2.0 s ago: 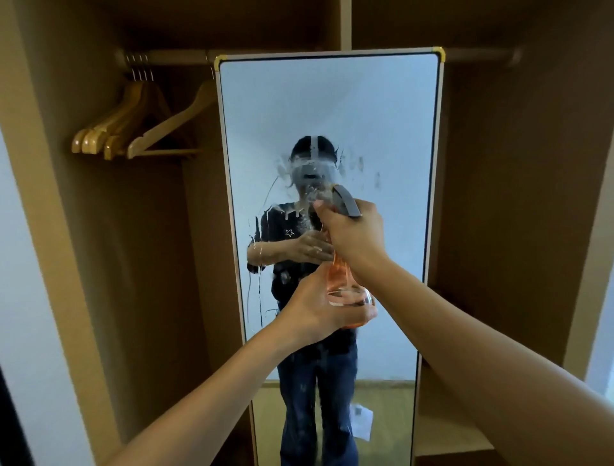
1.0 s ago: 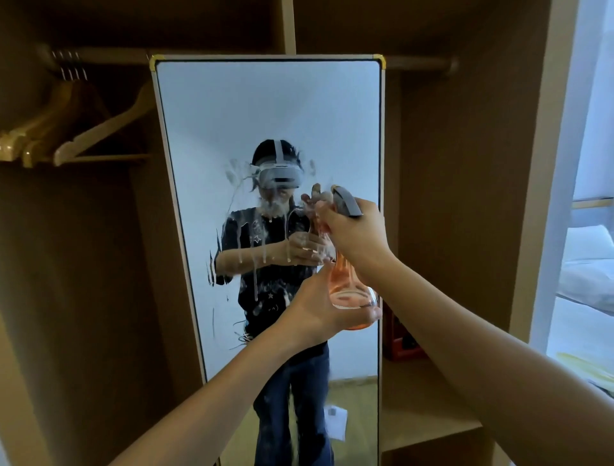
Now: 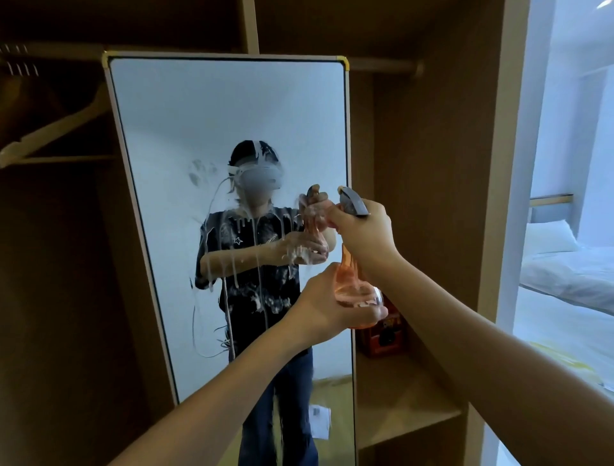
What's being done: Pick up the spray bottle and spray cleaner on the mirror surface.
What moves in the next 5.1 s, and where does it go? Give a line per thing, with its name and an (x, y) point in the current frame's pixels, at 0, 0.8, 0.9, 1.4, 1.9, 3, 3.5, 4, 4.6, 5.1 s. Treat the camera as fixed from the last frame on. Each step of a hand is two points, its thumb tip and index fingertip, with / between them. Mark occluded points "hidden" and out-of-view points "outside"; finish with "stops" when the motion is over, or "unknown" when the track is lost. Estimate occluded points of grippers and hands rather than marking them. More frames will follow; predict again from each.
orange spray bottle: (351, 267) (353, 313) (348, 317) (317, 327) (288, 329) (231, 338) (206, 356) (198, 384) (218, 407) (264, 401)
left hand: (388, 310)/(371, 289) (389, 359)/(371, 332) (386, 362)/(369, 331) (356, 371)/(336, 334) (323, 373)/(308, 339) (265, 384)/(254, 344) (240, 402)/(230, 363) (229, 437)/(220, 385) (251, 460)/(243, 406) (292, 455)/(283, 401)
right hand: (327, 201)/(340, 219) (324, 247)/(328, 268) (320, 251)/(326, 274) (290, 263)/(301, 285) (262, 265)/(267, 285) (203, 273)/(207, 288) (171, 292)/(182, 301) (164, 322)/(172, 339) (190, 342)/(197, 359) (241, 332)/(249, 354)

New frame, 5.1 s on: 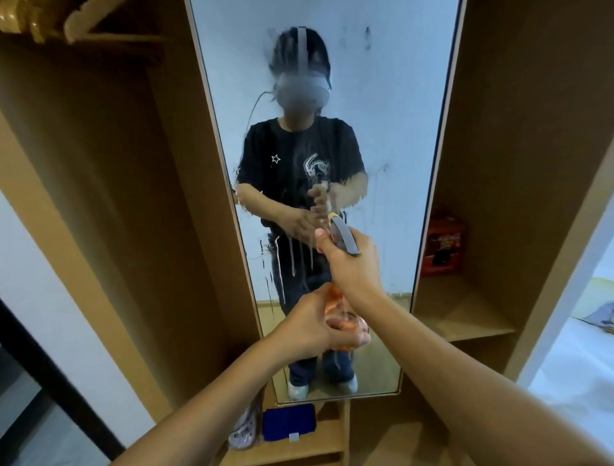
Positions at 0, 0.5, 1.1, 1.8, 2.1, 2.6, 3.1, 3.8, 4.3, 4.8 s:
orange spray bottle: (342, 291) (376, 286) (415, 282) (430, 291) (390, 292) (351, 296) (393, 298) (426, 324) (419, 354) (388, 362)
left hand: (370, 336)/(357, 294) (405, 332)/(393, 291) (445, 331)/(432, 289) (471, 341)/(450, 294) (423, 338)/(410, 294) (384, 338)/(373, 295) (427, 347)/(411, 302) (461, 373)/(443, 329) (453, 399)/(435, 352) (423, 408)/(401, 359)
right hand: (318, 227)/(327, 248) (354, 221)/(355, 236) (397, 213)/(399, 235) (405, 224)/(408, 241) (360, 231)/(370, 249) (327, 230)/(331, 248) (373, 235)/(379, 256) (404, 260)/(407, 274) (398, 287)/(403, 305) (365, 300)/(370, 316)

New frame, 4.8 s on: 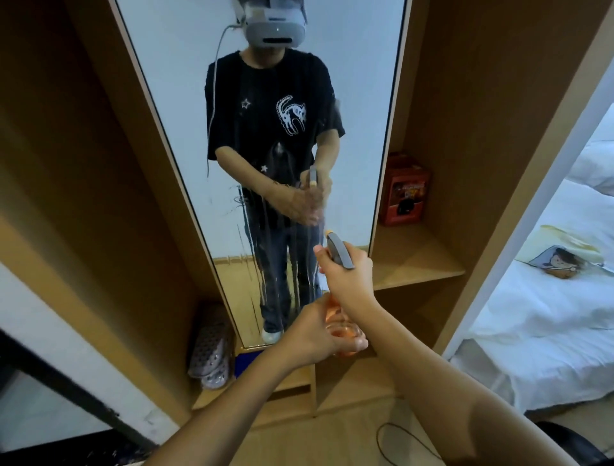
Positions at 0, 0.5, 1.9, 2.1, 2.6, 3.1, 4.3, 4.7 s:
orange spray bottle: (338, 303) (300, 306) (222, 326) (232, 333) (310, 335) (366, 346) (300, 345) (273, 346)
left hand: (367, 342)/(352, 299) (330, 346)/(318, 306) (245, 363)/(242, 327) (253, 371)/(252, 333) (333, 377)/(327, 337) (392, 384)/(379, 343) (326, 380)/(316, 345) (296, 380)/(287, 346)
right hand: (317, 244)/(321, 260) (276, 250)/(282, 265) (203, 267)/(206, 282) (213, 273)/(216, 285) (300, 281)/(302, 294) (354, 290)/(354, 299) (282, 295)/(285, 302) (253, 300)/(256, 308)

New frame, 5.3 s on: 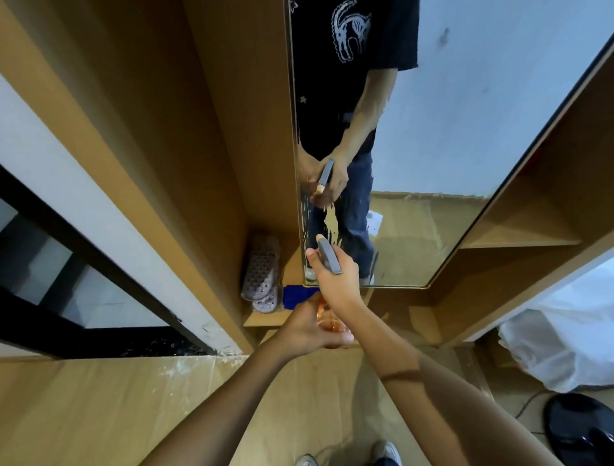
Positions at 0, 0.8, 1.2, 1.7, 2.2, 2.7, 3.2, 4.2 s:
orange spray bottle: (329, 302) (321, 333) (323, 345) (343, 341) (366, 341) (390, 341) (419, 341) (453, 340)
left hand: (352, 338)/(341, 300) (341, 366)/(335, 332) (334, 372)/(334, 345) (352, 374)/(351, 351) (379, 376)/(376, 352) (400, 377)/(398, 355) (429, 377)/(425, 352) (465, 376)/(455, 353)
right hand: (310, 248)/(313, 256) (310, 290)/(312, 295) (314, 299)/(316, 307) (340, 295)/(340, 303) (363, 293)/(363, 300) (382, 296)/(383, 303) (410, 295)/(411, 303) (437, 294)/(438, 303)

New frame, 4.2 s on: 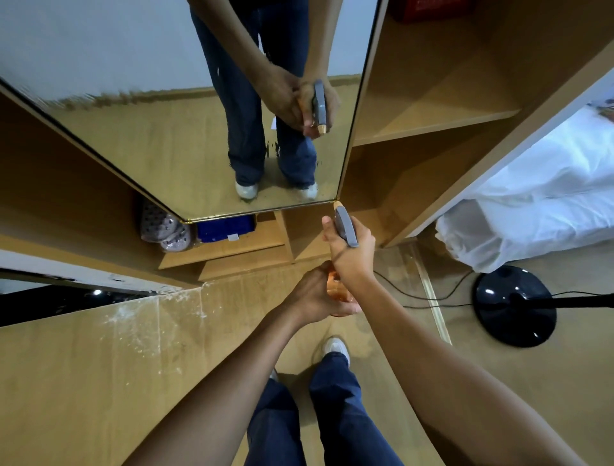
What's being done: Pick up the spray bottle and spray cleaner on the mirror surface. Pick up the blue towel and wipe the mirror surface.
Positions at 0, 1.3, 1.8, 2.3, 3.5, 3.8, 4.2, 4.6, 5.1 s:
orange spray bottle: (339, 272) (430, 151) (476, 68) (448, 44) (433, 36) (432, 31) (432, 31) (432, 31) hidden
left hand: (357, 306)/(351, 280) (425, 228)/(419, 184) (490, 137)/(475, 92) (480, 93)/(428, 72) (442, 84)/(405, 45) (450, 105)/(411, 81) (346, 226)/(323, 199) (186, 361)/(161, 336) (132, 329)/(115, 314)
right hand: (325, 215)/(328, 226) (449, 99)/(419, 98) (495, 41)/(483, 43) (467, 15)/(463, 5) (441, 34)/(441, 5) (460, 71)/(459, 41) (372, 188)/(367, 161) (232, 313)/(224, 287) (168, 288)/(163, 264)

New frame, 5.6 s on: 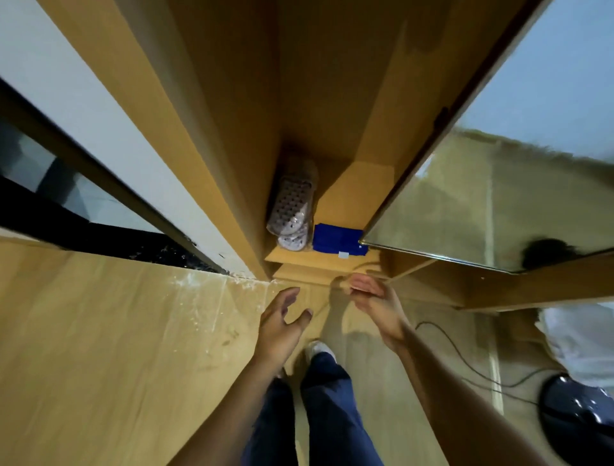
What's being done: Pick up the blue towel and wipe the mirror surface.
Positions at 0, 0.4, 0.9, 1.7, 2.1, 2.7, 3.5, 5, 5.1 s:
blue towel: (340, 240) (340, 240) (340, 240) (343, 254) (337, 285) (360, 328) outside hidden hidden
left hand: (311, 310)/(304, 290) (311, 294)/(305, 278) (327, 256)/(317, 244) (326, 251)/(327, 250) (316, 280)/(316, 280) (339, 319)/(317, 286) unknown
right hand: (355, 298)/(352, 280) (356, 284)/(353, 273) (362, 257)/(366, 249) (359, 260)/(362, 259) (355, 289)/(360, 282) (380, 332)/(397, 309) outside unknown

